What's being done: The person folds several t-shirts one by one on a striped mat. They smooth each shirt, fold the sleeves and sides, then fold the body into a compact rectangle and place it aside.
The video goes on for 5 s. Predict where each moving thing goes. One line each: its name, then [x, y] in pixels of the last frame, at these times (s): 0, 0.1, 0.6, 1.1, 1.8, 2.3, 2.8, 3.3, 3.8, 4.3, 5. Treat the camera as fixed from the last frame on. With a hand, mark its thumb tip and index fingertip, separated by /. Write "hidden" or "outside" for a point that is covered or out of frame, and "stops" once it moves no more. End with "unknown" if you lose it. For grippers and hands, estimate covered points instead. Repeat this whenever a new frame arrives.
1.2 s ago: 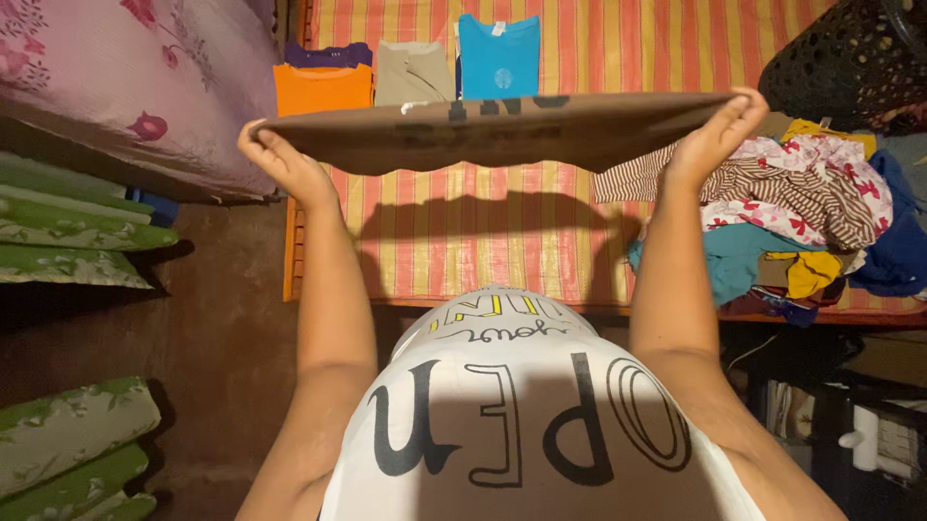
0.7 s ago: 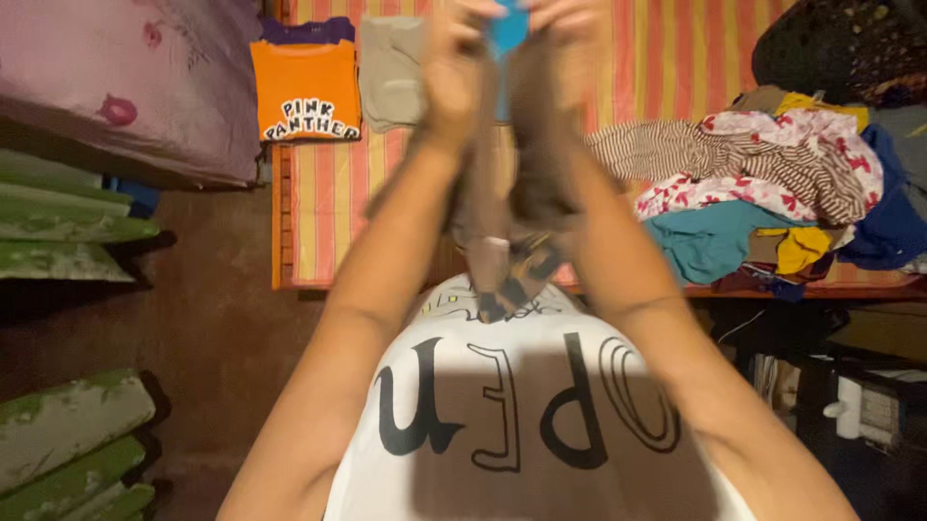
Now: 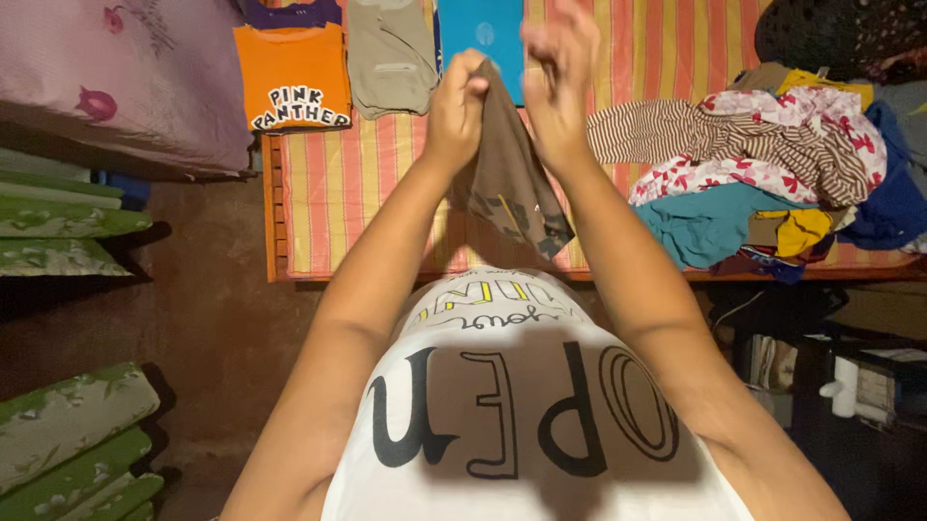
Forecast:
brown printed t-shirt: [507, 181] [503, 168] [461, 158] [461, 125] [470, 174] [475, 172] [467, 168] [464, 174] [467, 177] [462, 178] [321, 120]
left hand: [480, 71]/[488, 64] [474, 90]/[478, 83] [364, 115]/[365, 108] [387, 134]/[381, 129] [435, 198]/[425, 190] [427, 179]/[427, 179] [417, 150]/[417, 154] [436, 218]/[426, 220] [430, 227]/[418, 224] [425, 225]/[422, 227] [212, 56]/[217, 72]
right hand: [527, 77]/[535, 41] [522, 153]/[525, 121] [546, 175]/[559, 161] [529, 119]/[533, 111] [496, 220]/[494, 211] [444, 223]/[440, 217] [446, 234]/[437, 227] [506, 206]/[514, 196] [511, 217]/[517, 208] [506, 208]/[508, 197] [345, 52]/[345, 41]

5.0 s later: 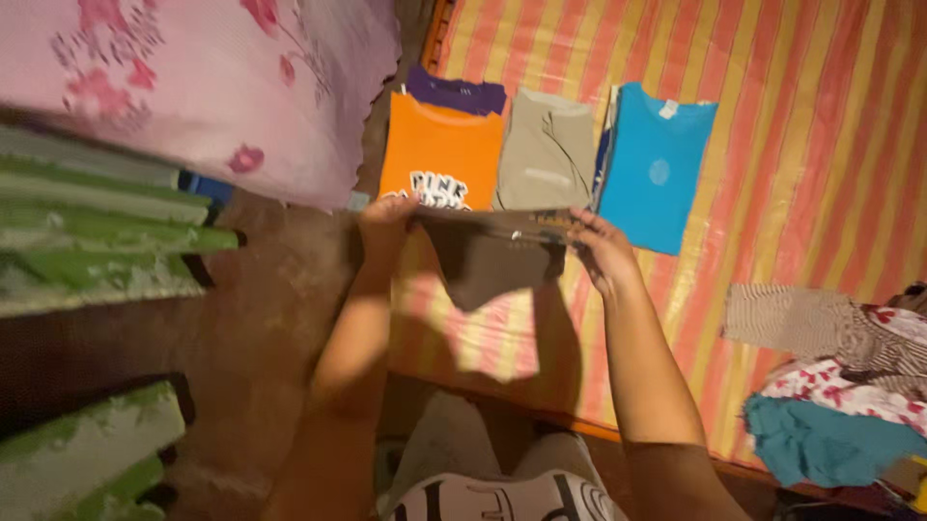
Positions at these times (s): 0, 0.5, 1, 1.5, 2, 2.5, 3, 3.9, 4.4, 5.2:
brown printed t-shirt: [490, 249] [436, 78] [431, 112] [441, 121] [440, 144] stops
brown and white striped shirt: [833, 330] [833, 330] [833, 330] [833, 330] [833, 330] [833, 330] outside outside outside [781, 462]
white garment with red floral print: [840, 391] [840, 391] [840, 391] [840, 391] [840, 391] [840, 391] [840, 391] outside outside outside
left hand: [417, 193]/[414, 207] [354, 127]/[354, 139] [366, 166]/[365, 166] [370, 181]/[367, 180] [478, 285]/[478, 278] [708, 394]/[708, 386] [876, 464]/[865, 457] outside outside [554, 383]/[539, 321]
right hand: [572, 230]/[571, 206] [487, 163]/[495, 138] [472, 188]/[476, 180] [468, 208]/[469, 206] [502, 282]/[501, 273] [790, 434]/[802, 432] outside outside [789, 407]/[773, 385] outside

